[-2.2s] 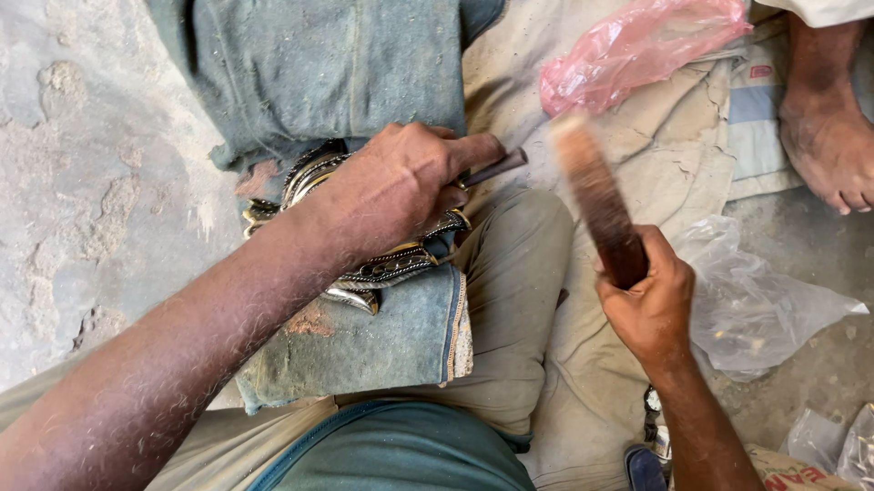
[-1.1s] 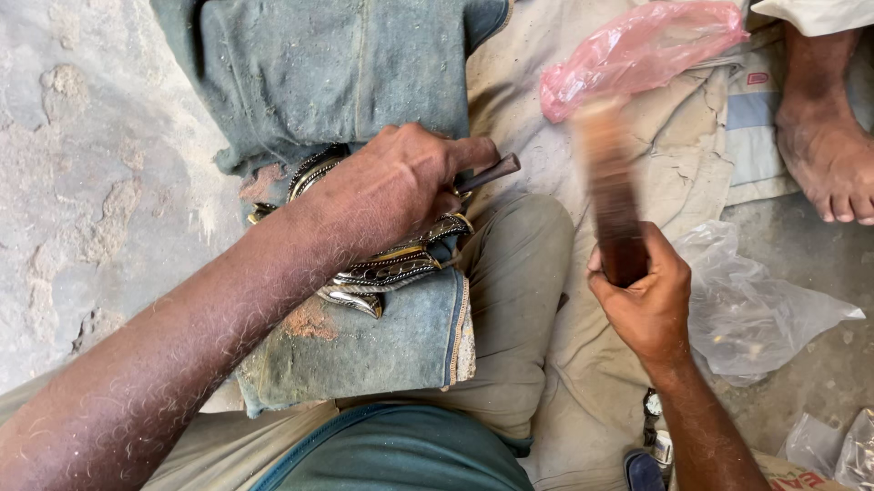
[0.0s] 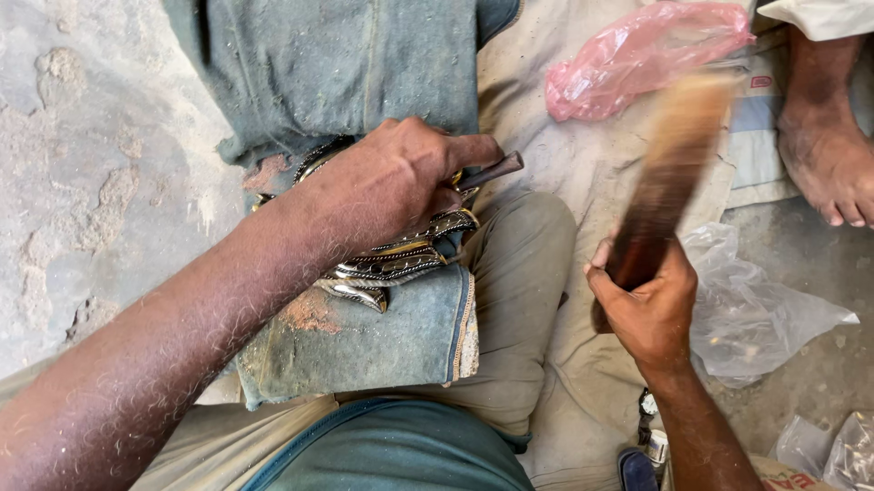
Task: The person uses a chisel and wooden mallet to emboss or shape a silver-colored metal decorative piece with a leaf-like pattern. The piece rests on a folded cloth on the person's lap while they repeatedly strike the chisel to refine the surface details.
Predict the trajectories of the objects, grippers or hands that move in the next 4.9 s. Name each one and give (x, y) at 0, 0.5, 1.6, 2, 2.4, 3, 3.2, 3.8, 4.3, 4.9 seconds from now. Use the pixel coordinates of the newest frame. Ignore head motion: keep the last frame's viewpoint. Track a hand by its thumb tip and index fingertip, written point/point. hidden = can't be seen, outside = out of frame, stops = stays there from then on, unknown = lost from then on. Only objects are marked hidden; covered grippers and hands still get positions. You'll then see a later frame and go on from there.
wooden mallet stick: (658, 202) (631, 207) (475, 423) stops
dark metal chisel: (486, 173) (492, 181) (257, 225) (274, 217) (283, 249) (275, 240) (290, 273) (333, 366) (371, 375) (220, 250)
leaf-patterned metal piece: (377, 241) (377, 241) (364, 220) (366, 228) (363, 239) (370, 243) (369, 233) stops
blue-green cloth: (358, 127) (358, 127) (358, 127) (358, 127) (354, 134) (355, 160) stops
white rope: hidden hidden (300, 324) (300, 324) (300, 324) (300, 324) (300, 324) (344, 318) (409, 321) (354, 277)
left hand: (457, 203)/(497, 153) (460, 205)/(510, 159) (303, 227)/(259, 185) (293, 214)/(288, 193) (308, 249)/(275, 211) (301, 247)/(274, 204) (255, 280)/(249, 249) (338, 345)/(320, 302) (367, 365)/(376, 311) (213, 287)/(217, 246)
right hand: (599, 258)/(624, 231) (595, 276)/(606, 254) (488, 236)/(490, 207) (508, 249)/(499, 205) (351, 27)/outside (430, 121)/(427, 65) (524, 243)/(533, 199) (407, 356)/(399, 303) (476, 280)/(491, 281) (514, 304)/(516, 271)

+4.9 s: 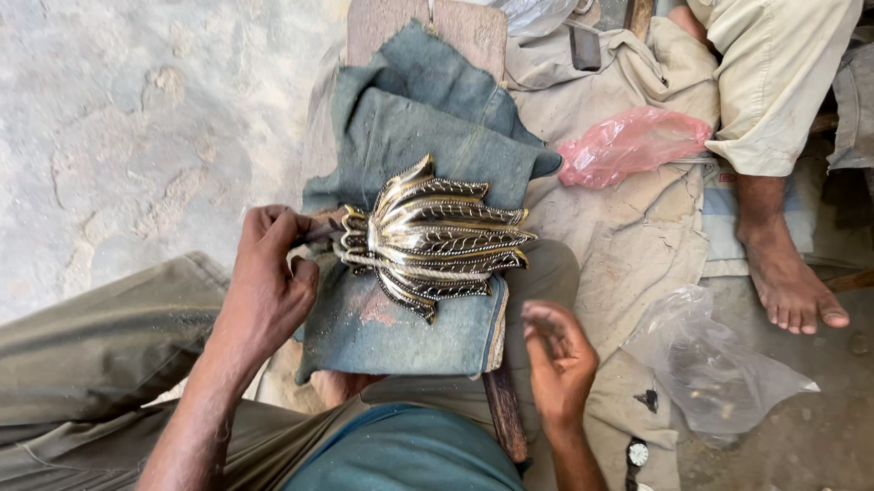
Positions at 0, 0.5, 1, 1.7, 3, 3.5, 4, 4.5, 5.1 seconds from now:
wooden mallet stick: (504, 409) (557, 366) (713, 147) (633, 19) (650, 47) (609, 102) (699, 4) (677, 32) (578, 86)
dark metal chisel: (314, 233) (392, 140) (459, 111) (464, 102) (468, 116) (475, 120) stops
left hand: (300, 263)/(313, 230) (408, 177)/(399, 161) (463, 143)/(457, 112) (460, 129)/(470, 78) (457, 142)/(467, 103) (464, 145)/(483, 104) (471, 144)/(491, 92) (465, 156)/(483, 100) (465, 152)/(483, 94)
right hand: (526, 330)/(532, 301) (554, 386)/(576, 330) (606, 295)/(659, 228) (625, 180)/(650, 90) (625, 200)/(653, 146) (639, 222)/(648, 162) (645, 198)/(667, 142) (661, 198)/(671, 162) (681, 191)/(682, 153)

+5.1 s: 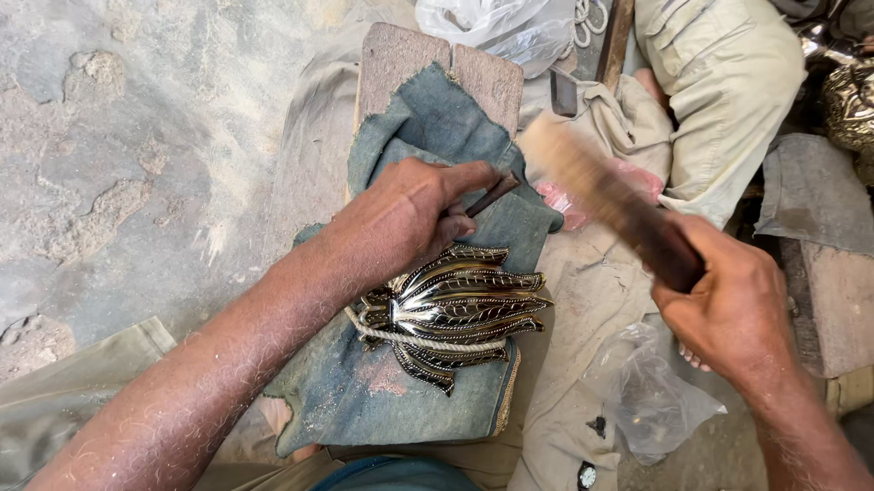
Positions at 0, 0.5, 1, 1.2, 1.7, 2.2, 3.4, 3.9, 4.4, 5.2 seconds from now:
wooden mallet stick: (621, 207) (656, 167) (726, 142) (706, 151) (623, 198) (661, 137) (621, 171) (645, 115) (644, 115) (637, 98)
dark metal chisel: (489, 198) (484, 192) (489, 185) (481, 189) (482, 191) (470, 190) (463, 193) (453, 190) (448, 194) (434, 198)
left hand: (477, 228)/(503, 172) (466, 227)/(489, 168) (469, 227)/(486, 165) (472, 225)/(494, 159) (468, 231)/(488, 170) (461, 229)/(474, 171) (453, 232)/(470, 172) (450, 231)/(453, 179) (447, 235)/(446, 187) (436, 240)/(426, 198)
right hand: (657, 275)/(663, 243) (666, 262)/(672, 218) (676, 255)/(690, 213) (677, 255)/(687, 214) (669, 266)/(665, 220) (661, 249)/(668, 205) (683, 235)/(682, 179) (677, 223)/(674, 184) (665, 232)/(651, 182) (665, 197)/(665, 164)

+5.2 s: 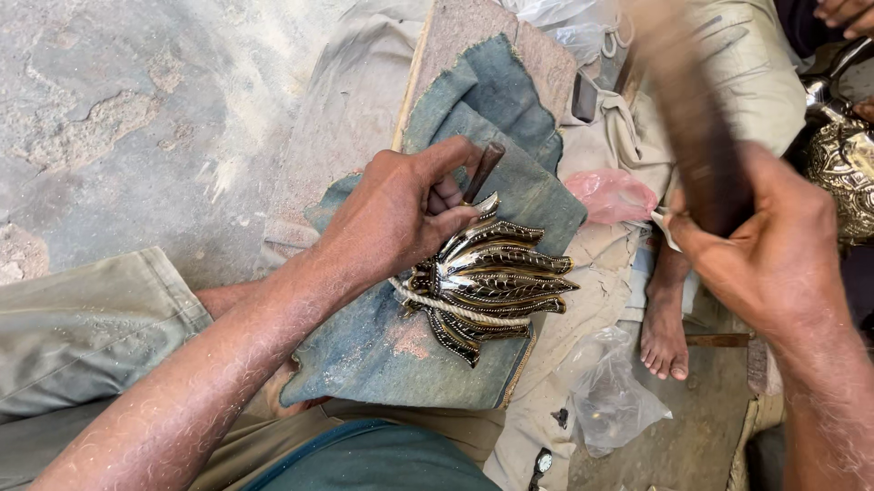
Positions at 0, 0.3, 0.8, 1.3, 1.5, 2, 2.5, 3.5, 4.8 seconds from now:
wooden mallet stick: (690, 123) (648, 146) (620, 158) (693, 111) (610, 177) (613, 139) (602, 171) (537, 366) (674, 354)
dark metal chisel: (481, 175) (488, 171) (479, 177) (467, 176) (469, 185) (457, 188) (453, 191) (593, 245) (593, 277)
left hand: (473, 218)/(472, 174) (478, 217)/(490, 169) (475, 222)/(484, 166) (469, 218)/(478, 165) (469, 225)/(484, 172) (458, 227)/(459, 181) (452, 233)/(460, 182) (571, 267)/(604, 236) (571, 290)/(616, 269)
right hand: (693, 221)/(700, 190) (699, 233)/(681, 193) (697, 221)/(685, 177) (689, 212)/(697, 177) (690, 217)/(680, 177) (675, 207)/(676, 185) (702, 226)/(698, 172) (515, 369)/(525, 348) (591, 361)/(610, 354)

